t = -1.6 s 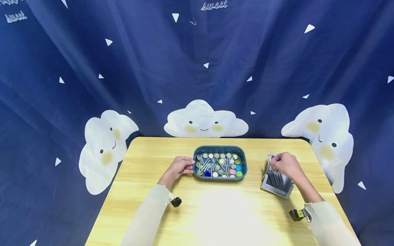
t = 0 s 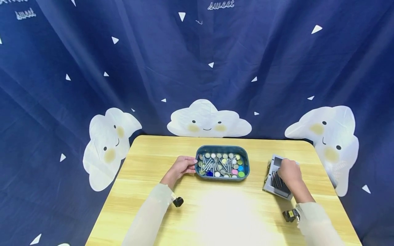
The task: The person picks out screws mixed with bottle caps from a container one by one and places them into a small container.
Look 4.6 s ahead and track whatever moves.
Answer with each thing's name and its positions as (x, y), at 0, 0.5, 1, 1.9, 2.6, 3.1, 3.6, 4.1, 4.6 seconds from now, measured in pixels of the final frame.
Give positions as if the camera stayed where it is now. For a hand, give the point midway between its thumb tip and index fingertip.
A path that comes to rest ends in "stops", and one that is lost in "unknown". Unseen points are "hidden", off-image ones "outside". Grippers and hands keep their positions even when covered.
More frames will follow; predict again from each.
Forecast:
long silver screw: (223, 166) (223, 166) (223, 166) (221, 165) (221, 165) (221, 164) (228, 161) (248, 160) (269, 162)
right hand: (283, 171) (256, 159) (231, 159) (222, 164) (222, 163) (222, 162) (229, 161) (249, 162) (271, 163)

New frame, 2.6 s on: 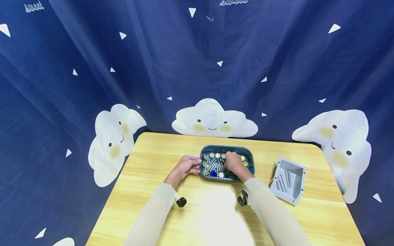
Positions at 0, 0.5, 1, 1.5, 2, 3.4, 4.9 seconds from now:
long silver screw: (225, 166) (226, 165) (233, 162) (254, 162) (276, 165) hidden hidden
right hand: (227, 164) (227, 163) (234, 162) (255, 164) (277, 166) (286, 178) (241, 160)

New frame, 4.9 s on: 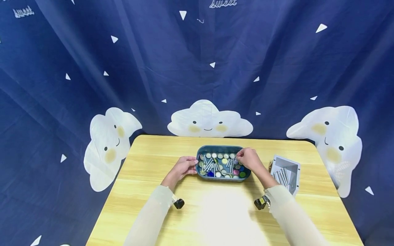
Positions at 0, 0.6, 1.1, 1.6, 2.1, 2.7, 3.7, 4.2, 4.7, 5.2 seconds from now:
long silver screw: (232, 166) (232, 166) (232, 166) (232, 165) (246, 156) (274, 162) hidden hidden hidden hidden
right hand: (237, 159) (236, 161) (235, 162) (235, 162) (247, 158) (275, 163) (280, 178) (282, 176) (282, 176) (278, 164)

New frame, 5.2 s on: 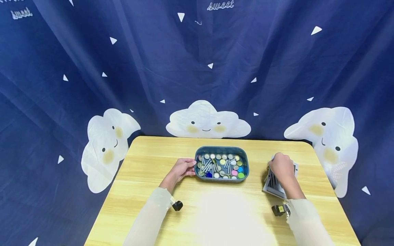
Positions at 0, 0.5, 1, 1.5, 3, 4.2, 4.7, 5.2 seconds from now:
long silver screw: hidden hidden hidden hidden (236, 157) (273, 165) (276, 170) hidden
right hand: (276, 165) (248, 155) (234, 159) (233, 160) (236, 159) (276, 168) (281, 174) (282, 175)

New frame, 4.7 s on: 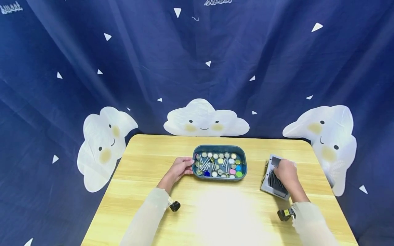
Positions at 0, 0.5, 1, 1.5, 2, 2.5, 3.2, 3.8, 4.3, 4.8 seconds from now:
right hand: (279, 173) (280, 173) (278, 169) (261, 157) (242, 154) (230, 160) stops

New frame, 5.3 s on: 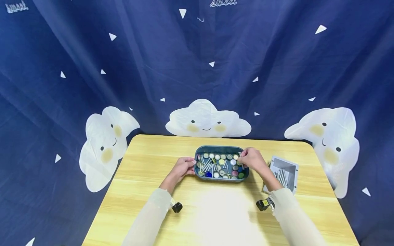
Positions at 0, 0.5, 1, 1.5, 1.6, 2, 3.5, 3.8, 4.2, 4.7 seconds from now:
long silver screw: (241, 160) (258, 159) (273, 163) (277, 169) (276, 170) (275, 173) hidden hidden hidden hidden
right hand: (241, 160) (258, 160) (273, 163) (279, 172) (277, 173) (278, 177) (280, 173) (275, 158) (259, 153) (236, 156)

